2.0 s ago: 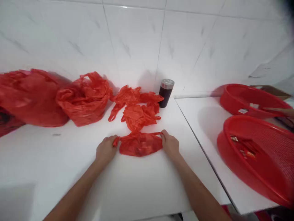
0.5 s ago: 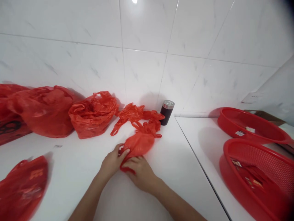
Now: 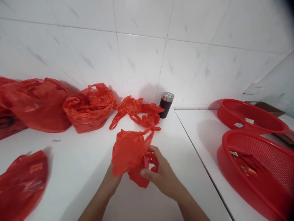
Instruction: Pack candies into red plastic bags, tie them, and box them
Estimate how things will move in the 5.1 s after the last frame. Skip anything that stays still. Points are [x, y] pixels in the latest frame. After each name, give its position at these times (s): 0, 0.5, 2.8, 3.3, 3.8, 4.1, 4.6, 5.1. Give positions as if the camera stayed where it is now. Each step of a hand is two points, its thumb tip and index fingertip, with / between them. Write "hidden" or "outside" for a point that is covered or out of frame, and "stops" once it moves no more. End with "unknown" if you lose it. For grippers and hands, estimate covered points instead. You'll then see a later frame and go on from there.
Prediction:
red plastic bag: [131, 153] [152, 150] hidden hidden [165, 189] [156, 199] [147, 189] [143, 187]
red plastic colander: [260, 171] [260, 171] [209, 159] [192, 136] [193, 141] stops
handful of wrapped candies: [242, 158] [242, 158] [242, 158] [178, 129] [185, 119] [148, 173] [148, 179] [148, 179]
small red and orange wrapped candies: [249, 171] [249, 171] [249, 171] [249, 171] [249, 171] [249, 171] [249, 171] [175, 146]
left hand: [132, 159]/[127, 165] [99, 149]/[99, 144] unknown
right hand: [145, 165]/[146, 148] [185, 145]/[180, 142] [184, 159]/[188, 142] [177, 131]/[178, 128] [181, 126]/[179, 124] [160, 190]/[146, 189] [172, 146]/[169, 130] [176, 144]/[173, 146]

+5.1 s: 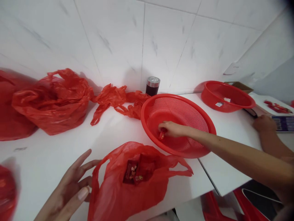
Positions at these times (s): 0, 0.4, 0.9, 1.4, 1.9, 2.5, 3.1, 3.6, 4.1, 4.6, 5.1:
red plastic bag: [131, 181] [125, 193] [108, 208] hidden [100, 209] [103, 180] [108, 181] [102, 188] [108, 173] [110, 173] [115, 167]
small red and orange wrapped candies: [163, 133] [128, 185] hidden hidden hidden hidden hidden hidden hidden hidden hidden
left hand: [86, 180]/[87, 153] [94, 185]/[93, 191] unknown
right hand: [163, 131]/[161, 134] [145, 167]/[129, 155] unknown

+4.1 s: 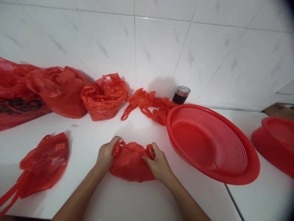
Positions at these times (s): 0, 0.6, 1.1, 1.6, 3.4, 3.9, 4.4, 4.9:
red plastic bag: [159, 115] [159, 115] [159, 115] [159, 115] [159, 115] [159, 115] [159, 115] [170, 136]
left hand: [120, 144]/[122, 146] [129, 160]/[130, 147] [124, 153]/[128, 152] [128, 155]/[133, 146] unknown
right hand: [145, 157]/[152, 156] [147, 155]/[152, 155] [150, 154]/[153, 153] [145, 158]/[156, 155] [158, 147]/[160, 151] [160, 150]/[161, 154] [162, 128]/[162, 122] [189, 133]/[187, 133]

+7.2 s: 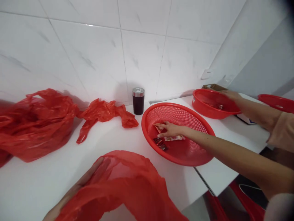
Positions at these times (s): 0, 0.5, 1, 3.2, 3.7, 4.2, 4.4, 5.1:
red plastic bag: hidden hidden [136, 202] [95, 194] [78, 219] [64, 181] [48, 211] [61, 200]
handful of wrapped candies: [159, 134] [154, 134] [157, 121] [82, 208] outside hidden hidden hidden
right hand: [159, 138]/[156, 125] [156, 145]/[150, 133] [156, 124]/[155, 123] [163, 144]/[148, 124] [147, 127]/[138, 131] [89, 94]/[61, 88] unknown

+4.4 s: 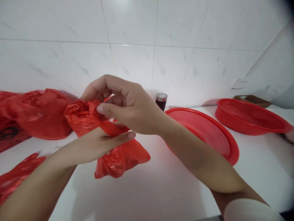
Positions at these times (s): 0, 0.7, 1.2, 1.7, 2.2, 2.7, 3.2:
red plastic bag: [119, 155] [114, 158] [121, 164] [122, 160] [127, 157] [129, 155] [124, 157]
left hand: [126, 135]/[128, 132] [120, 146]/[122, 151] [111, 150]/[118, 141] [102, 154]/[107, 152] [117, 142]/[115, 146] [118, 146]/[116, 144] [99, 148]/[100, 156]
right hand: [108, 104]/[96, 101] [126, 130]/[118, 128] [129, 146]/[125, 149] [137, 145]/[135, 147] [142, 140]/[142, 142] [145, 141]/[145, 142] [148, 144]/[145, 141]

